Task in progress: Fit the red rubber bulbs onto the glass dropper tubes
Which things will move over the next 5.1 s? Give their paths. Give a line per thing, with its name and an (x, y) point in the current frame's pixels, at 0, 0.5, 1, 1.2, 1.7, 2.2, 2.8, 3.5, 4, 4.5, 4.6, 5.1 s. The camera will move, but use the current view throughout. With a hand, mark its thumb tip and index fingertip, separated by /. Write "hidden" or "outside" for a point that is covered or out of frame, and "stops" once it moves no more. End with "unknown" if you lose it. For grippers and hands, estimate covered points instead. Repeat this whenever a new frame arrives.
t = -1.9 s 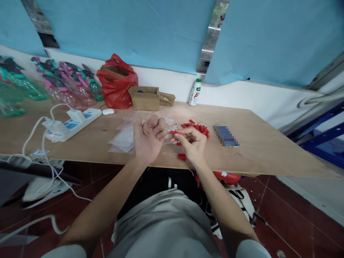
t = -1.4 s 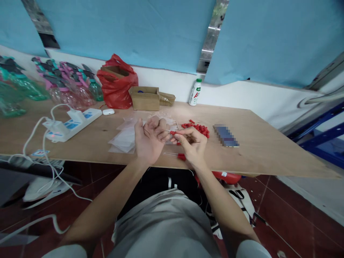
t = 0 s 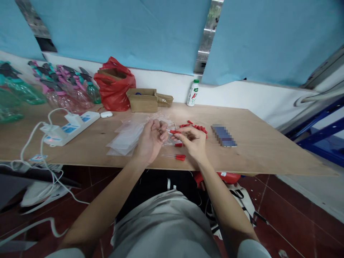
red rubber bulb: (175, 132) (178, 131) (182, 137) (181, 144) (178, 146) stops
glass dropper tube: (165, 132) (168, 130) (172, 136) (172, 144) (169, 148) stops
red rubber bulb: hidden hidden hidden hidden hidden hidden (188, 139) (183, 133) (177, 131) stops
glass dropper tube: hidden hidden hidden hidden hidden hidden hidden (174, 136) (170, 132) stops
left hand: (155, 118)/(154, 131) (160, 122)/(161, 123) (168, 127)/(169, 127) (164, 130)/(164, 129) (172, 142)/(172, 144) (173, 144)/(172, 146) (172, 144)/(173, 146) (175, 139)/(177, 136) (170, 133)/(172, 130) (171, 134)/(172, 135) (171, 134)/(172, 136) (170, 133)/(170, 133)
right hand: (175, 135)/(176, 132) (177, 134)/(178, 129) (182, 138)/(181, 137) (184, 146)/(182, 146) (186, 141)/(182, 142) (184, 144)/(182, 145) (186, 144)/(183, 142) (178, 136)/(180, 137) (174, 133)/(176, 132) stops

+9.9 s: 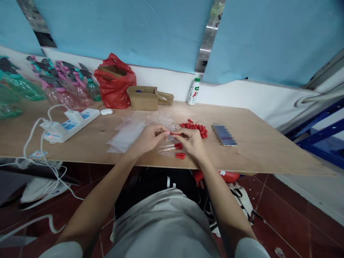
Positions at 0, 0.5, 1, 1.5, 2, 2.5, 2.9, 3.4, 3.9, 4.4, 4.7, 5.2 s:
red rubber bulb: (172, 133) (174, 131) (174, 132) (174, 132) (179, 126) (175, 129) (174, 130) stops
glass dropper tube: (166, 133) (167, 131) (167, 132) (166, 131) (169, 125) (165, 128) (165, 130) stops
left hand: (169, 133)/(170, 136) (169, 131)/(170, 132) (170, 133)/(171, 134) (170, 132)/(170, 133) (150, 112)/(168, 125) (146, 115)/(154, 128) (148, 115)/(154, 130) (148, 116)/(155, 130) (148, 117)/(155, 131) (149, 118)/(155, 129) stops
right hand: (173, 136)/(171, 135) (175, 133)/(175, 131) (175, 134)/(174, 133) (174, 134)/(173, 131) (179, 128)/(181, 125) (174, 132)/(174, 128) (174, 133)/(174, 131) stops

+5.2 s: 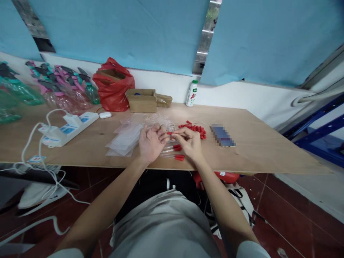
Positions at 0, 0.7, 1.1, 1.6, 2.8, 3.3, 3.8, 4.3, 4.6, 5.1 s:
red rubber bulb: (170, 133) (172, 131) (172, 131) (171, 132) (179, 137) (176, 144) stops
glass dropper tube: (163, 133) (163, 130) (163, 130) (163, 131) (168, 137) (167, 145) (166, 145) (166, 145) hidden hidden
left hand: (148, 123)/(154, 132) (146, 122)/(154, 129) (146, 121)/(152, 131) (148, 121)/(153, 132) (158, 126)/(159, 131) (153, 126)/(154, 129) (153, 139)/(153, 134) (164, 135)/(164, 133) (175, 138)/(177, 130) (168, 135)/(171, 132)
right hand: (172, 135)/(172, 134) (172, 135)/(171, 129) (172, 134)/(172, 130) (172, 135)/(173, 132) (181, 137)/(181, 139) (178, 141)/(178, 142) (183, 142)/(180, 141) (187, 141)/(184, 143) (186, 133)/(184, 135) (186, 133)/(181, 128)

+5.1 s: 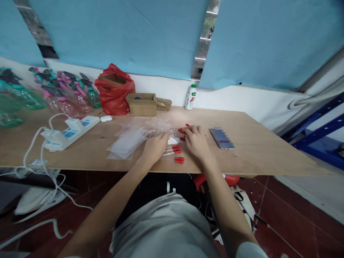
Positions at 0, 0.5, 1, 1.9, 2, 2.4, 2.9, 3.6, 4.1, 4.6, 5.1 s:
red rubber bulb: hidden (185, 135) (176, 133) (175, 136) (175, 136) (176, 137) (176, 137) (176, 137) (175, 137) (175, 138) (177, 134)
right hand: (186, 136)/(181, 131) (186, 137)/(185, 136) (176, 135)/(175, 133) (175, 138)/(175, 137) (175, 138)/(175, 138) (175, 138)/(175, 138) (175, 137)/(175, 138) (174, 139)/(175, 137) (174, 139)/(174, 138) (173, 140)/(174, 138) (177, 136)/(177, 133)

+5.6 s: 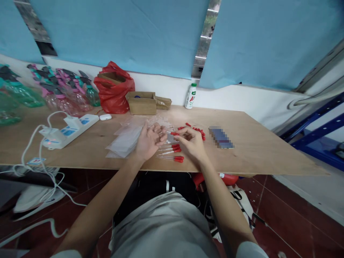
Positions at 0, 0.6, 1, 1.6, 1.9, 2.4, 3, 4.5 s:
red rubber bulb: (175, 134) (173, 136) (173, 137) (173, 135) (176, 133) (176, 137) (177, 143) (177, 143)
glass dropper tube: (166, 134) (165, 136) (165, 137) (165, 135) (167, 133) (167, 137) (169, 144) (169, 144)
left hand: (144, 118)/(158, 134) (148, 118)/(154, 135) (149, 119)/(154, 135) (148, 118)/(157, 134) (160, 124)/(159, 128) (163, 132)/(162, 131) (167, 139)/(168, 141) (170, 135)/(167, 125)
right hand: (174, 137)/(175, 135) (173, 139)/(175, 139) (173, 139)/(174, 139) (173, 138)/(174, 137) (175, 137)/(175, 132) (178, 138)/(176, 137) (179, 141)/(176, 142) (180, 135)/(177, 135)

